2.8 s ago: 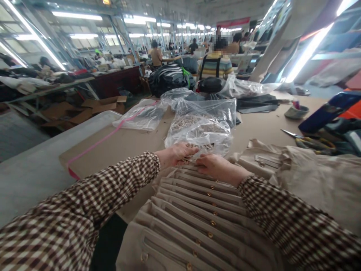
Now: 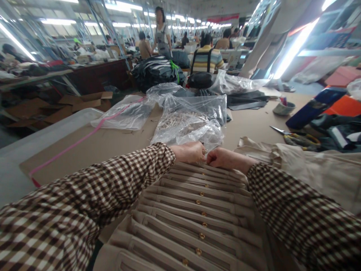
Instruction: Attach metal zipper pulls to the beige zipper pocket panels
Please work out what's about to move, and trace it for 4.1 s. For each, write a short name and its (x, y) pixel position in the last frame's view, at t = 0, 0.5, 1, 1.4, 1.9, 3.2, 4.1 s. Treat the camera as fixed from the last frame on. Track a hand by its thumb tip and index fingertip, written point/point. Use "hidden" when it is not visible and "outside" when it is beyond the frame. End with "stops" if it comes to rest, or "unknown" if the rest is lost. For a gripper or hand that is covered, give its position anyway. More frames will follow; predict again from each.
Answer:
handful of zipper pulls: hidden hidden (201, 158) (199, 158) (198, 157) (194, 154) hidden
zipper pull with beige tab: hidden hidden hidden hidden hidden (198, 152) (205, 162)
right hand: (211, 166)/(208, 166) (212, 168)/(208, 171) (213, 169)/(209, 171) (213, 171)/(209, 173) (209, 168)/(210, 173) (195, 154)/(199, 153) (211, 166)/(206, 169)

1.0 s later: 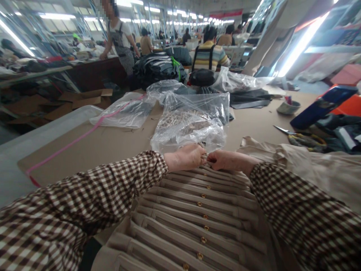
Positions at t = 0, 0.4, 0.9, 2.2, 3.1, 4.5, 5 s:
handful of zipper pulls: (202, 157) (201, 157) (199, 157) (196, 154) hidden hidden hidden
zipper pull with beige tab: hidden hidden hidden (200, 152) (207, 162) hidden hidden
left hand: (204, 162)/(201, 164) (202, 161)/(199, 161) (201, 162)/(198, 162) (208, 164)/(200, 166) (206, 167)/(200, 167) (208, 165)/(201, 164) (214, 173)/(206, 172)
right hand: (215, 169)/(211, 171) (215, 171)/(210, 174) (211, 169)/(212, 173) (197, 154)/(201, 153) (213, 166)/(208, 169) (201, 157)/(203, 155) (204, 161)/(207, 161)

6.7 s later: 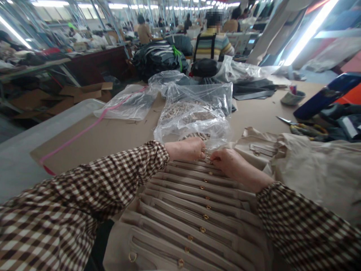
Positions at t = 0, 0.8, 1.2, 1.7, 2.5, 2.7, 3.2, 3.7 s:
zipper pull with beige tab: hidden hidden (200, 146) (207, 154) (208, 163) (210, 163) (208, 160) (205, 162)
left hand: (203, 157)/(198, 159) (198, 157)/(195, 158) (202, 156)/(200, 158) (211, 158)/(203, 159) (203, 163)/(200, 168) (204, 162)/(202, 168) (203, 163)/(200, 165) (200, 160)/(196, 163)

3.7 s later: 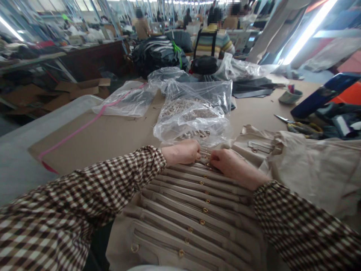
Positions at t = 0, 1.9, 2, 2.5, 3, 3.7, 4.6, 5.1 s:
zipper pull with beige tab: hidden hidden hidden hidden hidden hidden (209, 163) (205, 171)
left hand: (199, 156)/(195, 160) (210, 162)/(206, 168) (210, 162)/(206, 167) (205, 162)/(201, 167) (205, 162)/(201, 167) (202, 159)/(198, 165) (209, 164)/(202, 170) (203, 171)/(198, 176)
right hand: (215, 161)/(214, 166) (213, 167)/(210, 168) (213, 168)/(211, 170) (216, 168)/(214, 171) (217, 169)/(214, 173) (214, 165)/(215, 168) (206, 167)/(209, 168) (212, 175)/(209, 180)

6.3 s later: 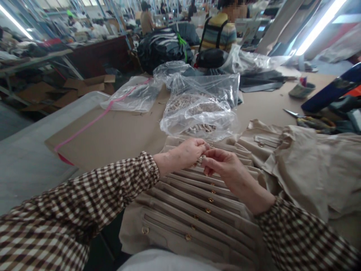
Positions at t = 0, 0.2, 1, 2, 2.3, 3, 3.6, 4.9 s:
handful of zipper pulls: (200, 160) (201, 164) hidden hidden hidden (205, 169) hidden (199, 174)
zipper pull with beige tab: (204, 157) (206, 157) (212, 165) (209, 168) (206, 170) hidden hidden hidden
zipper pull with beige tab: hidden hidden hidden hidden hidden (211, 160) (218, 175) (209, 172)
left hand: (209, 150)/(211, 157) (212, 153)/(208, 162) (209, 169)/(205, 174) (204, 169)/(200, 173) (200, 169)/(196, 171) (218, 144)/(216, 154) (215, 178)/(211, 184) (218, 163)/(209, 171)
right hand: (201, 160)/(203, 161) (205, 161)/(210, 163) (211, 175)/(206, 177) (215, 175)/(214, 179) (215, 174)/(214, 178) (207, 163)/(212, 163) (218, 180)/(217, 182) (212, 176)/(211, 179)

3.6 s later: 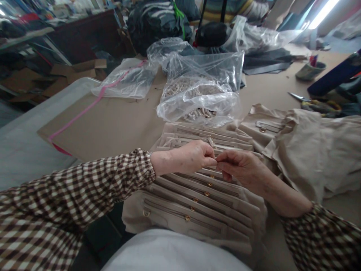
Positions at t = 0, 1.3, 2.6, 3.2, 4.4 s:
zipper pull with beige tab: (217, 160) (208, 157) hidden hidden hidden
zipper pull with beige tab: hidden hidden (222, 156) (214, 170) (214, 167)
left hand: (214, 163)/(210, 169) (217, 147)/(208, 156) (219, 142)/(213, 149) (213, 171)/(207, 177) (216, 167)/(208, 170)
right hand: (217, 165)/(216, 167) (211, 161)/(210, 164) (218, 161)/(221, 159) (218, 171)/(214, 174) (216, 168)/(214, 172)

